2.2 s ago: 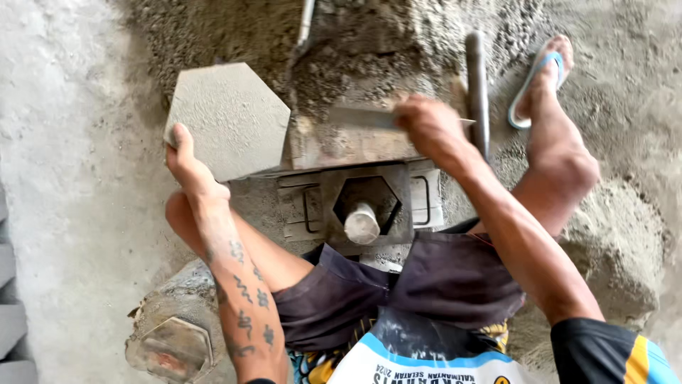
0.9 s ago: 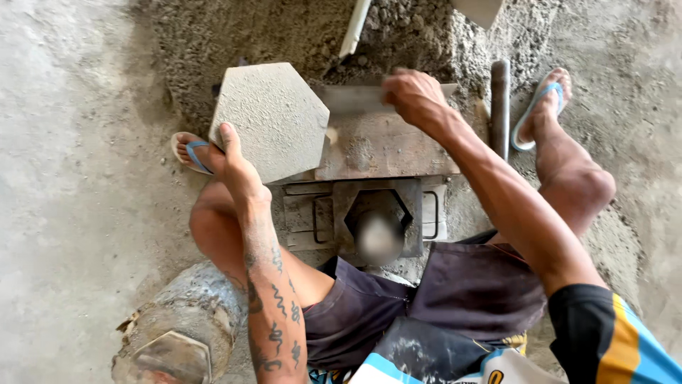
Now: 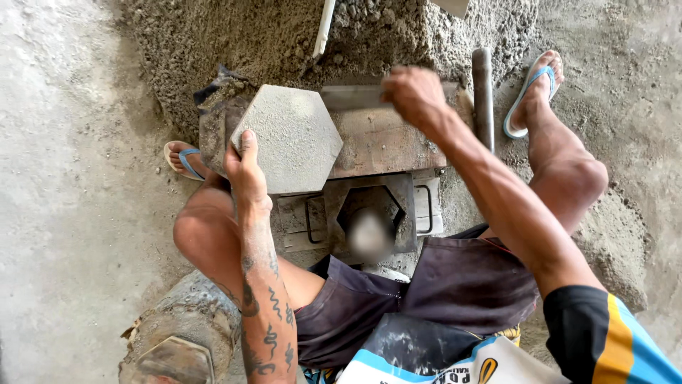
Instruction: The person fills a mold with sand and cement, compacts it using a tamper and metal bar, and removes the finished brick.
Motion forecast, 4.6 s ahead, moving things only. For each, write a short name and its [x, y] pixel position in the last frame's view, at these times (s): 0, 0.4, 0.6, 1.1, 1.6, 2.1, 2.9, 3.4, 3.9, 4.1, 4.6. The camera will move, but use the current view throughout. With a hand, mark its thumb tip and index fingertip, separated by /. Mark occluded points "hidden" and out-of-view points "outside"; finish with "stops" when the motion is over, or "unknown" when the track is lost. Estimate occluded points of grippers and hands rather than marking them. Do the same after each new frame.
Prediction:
hexagonal base plate: [286, 140] [346, 145] [497, 144] [628, 243] [671, 210] [383, 149] [370, 137] stops
flat gray scraper: [375, 97] [465, 73] [652, 132] [615, 277] [585, 285] stops
steel hexagon mold with handles: [370, 214] [370, 214] [370, 214] [370, 214] [370, 214] [370, 214] [370, 214] [367, 218] [379, 244] [387, 220] [378, 138]
left hand: [246, 133]/[249, 124] [294, 132]/[299, 127] [444, 119]/[445, 110] [593, 210]/[588, 211] [648, 173]/[637, 162] [342, 133]/[331, 134] [353, 160]/[344, 138] [295, 213]/[299, 218] [295, 226]/[299, 244] [283, 195]/[289, 220] [280, 127]/[284, 142]
right hand: [383, 92]/[386, 93] [486, 88]/[499, 96] [662, 137]/[674, 168] [595, 290]/[584, 290] outside/[678, 209] [400, 143]/[420, 114] [380, 181]/[394, 129] [412, 194]/[417, 194] [455, 217]/[452, 230] [481, 182]/[473, 199] [467, 104]/[457, 118]

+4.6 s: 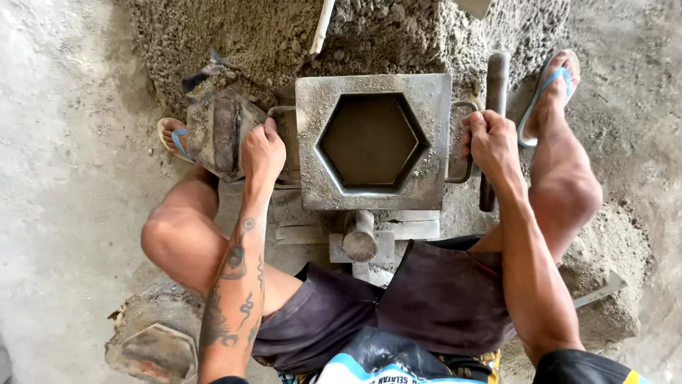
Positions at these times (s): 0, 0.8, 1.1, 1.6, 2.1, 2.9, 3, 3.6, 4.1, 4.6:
steel hexagon mold with handles: [373, 142] [373, 141] [374, 127] [375, 130] [372, 135] stops
pale rectangular scoop blade: [323, 23] [323, 23] [323, 23] [323, 23] [323, 23] [323, 23] [323, 23] [323, 23] [323, 23] outside
wide cement-stained scoop blade: [473, 7] [473, 7] [473, 7] [473, 7] [473, 7] [473, 7] [473, 7] [473, 7] [473, 7] outside
left hand: [269, 120]/[274, 135] [271, 120]/[275, 133] [274, 112]/[281, 129] [272, 119]/[282, 128] [365, 130]/[323, 88] [316, 121]/[337, 108] [308, 130]/[305, 101] [362, 91]/[314, 62] [390, 142]/[384, 93] outside
right hand: [475, 113]/[462, 127] [471, 112]/[457, 124] [478, 105]/[460, 114] [480, 115]/[463, 130] [416, 123]/[447, 86] [382, 132]/[364, 112] [392, 123]/[395, 94] [433, 131]/[461, 97] [421, 115]/[388, 97] outside

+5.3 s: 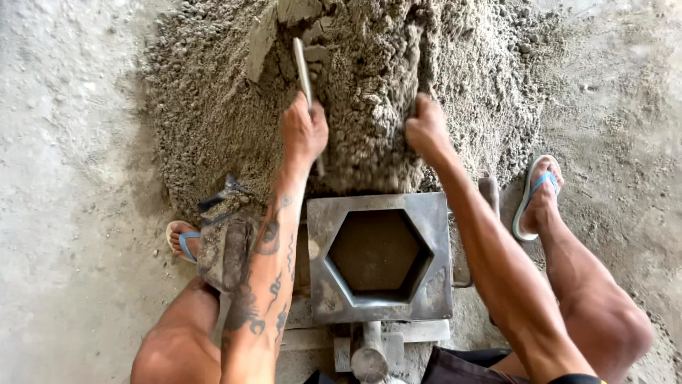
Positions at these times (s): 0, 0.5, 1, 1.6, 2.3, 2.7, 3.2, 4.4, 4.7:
pale rectangular scoop blade: [307, 91] [322, 98] [355, 229] [314, 287] [300, 282] [339, 243] [322, 285] [368, 307] [329, 309]
wide cement-stained scoop blade: [423, 75] [430, 93] [430, 175] [377, 154] [366, 192] [428, 183] [395, 219] [403, 197] [382, 233]
left hand: [319, 106]/[318, 105] [333, 120]/[336, 113] [343, 201]/[334, 183] [323, 260]/[316, 255] [315, 259]/[310, 251] [343, 221]/[331, 210] [327, 266]/[314, 246] [349, 271]/[346, 250] [334, 272]/[319, 249]
right hand: [421, 115]/[409, 108] [431, 143]/[434, 108] [437, 205]/[441, 194] [397, 150]/[395, 158] [386, 191]/[379, 185] [443, 224]/[440, 207] [442, 214]/[427, 218] [427, 236]/[423, 224] [423, 246]/[407, 238]

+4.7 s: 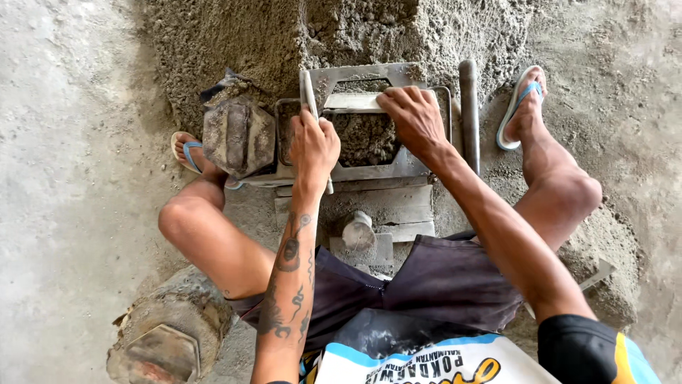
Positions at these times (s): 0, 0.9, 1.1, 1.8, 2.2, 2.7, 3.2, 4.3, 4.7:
pale rectangular scoop blade: [311, 107] [316, 64] [309, 96] [310, 91] [331, 98] [342, 93] [370, 78] [331, 7] [308, 35]
wide cement-stained scoop blade: [364, 102] [402, 110] [450, 34] [411, 52] [376, 67] [384, 105] [388, 138] [385, 4] [408, 6]
left hand: [321, 124]/[308, 111] [318, 83]/[317, 52] [313, 107]/[300, 93] [318, 104]/[310, 98] [329, 122]/[335, 92] [349, 112]/[337, 104] [357, 95]/[358, 82] [324, 23]/outside [382, 57]/[381, 26]
right hand: [400, 106]/[386, 99] [440, 108]/[427, 103] [475, 28]/[461, 22] [440, 38]/[433, 39] [406, 89]/[398, 77] [406, 138]/[405, 127] [409, 134]/[413, 136] [397, 1]/[408, 6] [412, 41]/[396, 30]

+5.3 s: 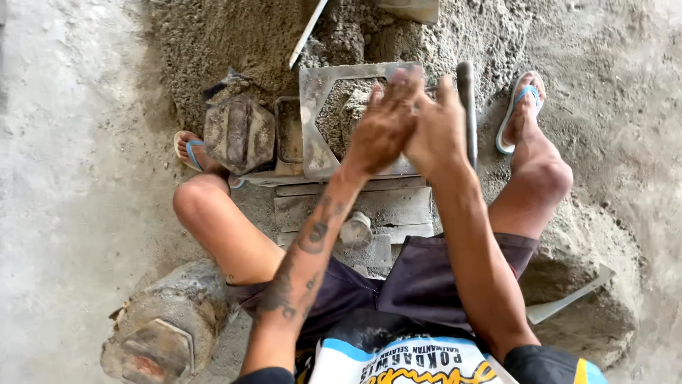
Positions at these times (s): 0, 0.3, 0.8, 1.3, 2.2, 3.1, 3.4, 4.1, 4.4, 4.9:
hexagonal tamper with wooden handle: [156, 352] [156, 352] [156, 352] [162, 336] [177, 205] [365, 117] [367, 114] [365, 114] [354, 110] [357, 112]
round metal bar: [468, 123] [468, 123] [468, 123] [468, 123] [468, 123] [468, 123] [468, 123] [469, 127] [392, 125] [357, 106]
left hand: [409, 110]/[416, 71] [422, 117]/[426, 83] [168, 303]/[119, 280] [178, 336]/[166, 357] [175, 219]/[157, 205] [366, 114]/[364, 97] [360, 101]/[363, 98] [356, 104]/[362, 97] [370, 127]/[352, 92] [344, 144]/[336, 80]
right hand: [441, 78]/[409, 71] [421, 84]/[401, 66] [123, 288]/[122, 282] [170, 330]/[145, 348] [172, 208]/[164, 182] [383, 81]/[390, 107] [391, 94]/[388, 114] [457, 170]/[454, 176] [386, 167]/[388, 181] [358, 116]/[359, 159]

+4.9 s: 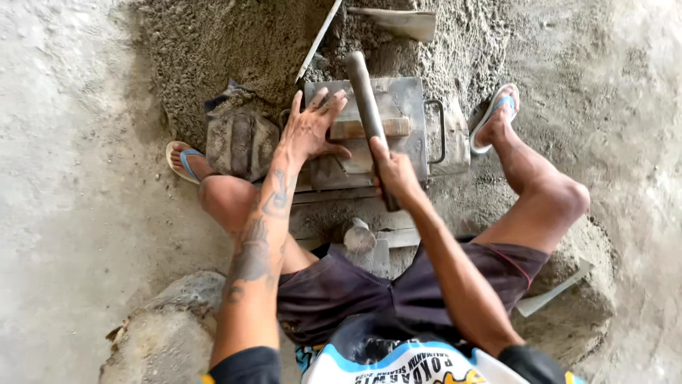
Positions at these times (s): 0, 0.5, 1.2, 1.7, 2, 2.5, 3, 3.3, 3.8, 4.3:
hexagonal tamper with wooden handle: [365, 129] [365, 129] [365, 129] [365, 129] [365, 129] [365, 131] [109, 265] [146, 367] [167, 362] [167, 362]
round metal bar: [372, 130] [357, 139] [390, 162] [438, 150] [426, 148] [431, 161] [431, 161] [431, 161] [431, 161] hidden
left hand: [355, 164]/[345, 103] [345, 167]/[343, 104] [346, 167]/[343, 103] [367, 150]/[362, 105] [373, 150]/[359, 105] [346, 136]/[351, 119] [127, 275]/[88, 276] [157, 373]/[136, 379] [128, 358]/[114, 346] [424, 153]/[424, 117]
right hand: [374, 141]/[375, 180] [365, 157]/[361, 185] [395, 174]/[392, 206] [445, 156]/[428, 184] [428, 157]/[428, 179] [388, 141]/[384, 115] [143, 253]/[95, 245] [156, 363]/[123, 359] [147, 356]/[142, 330] [432, 148]/[398, 149]

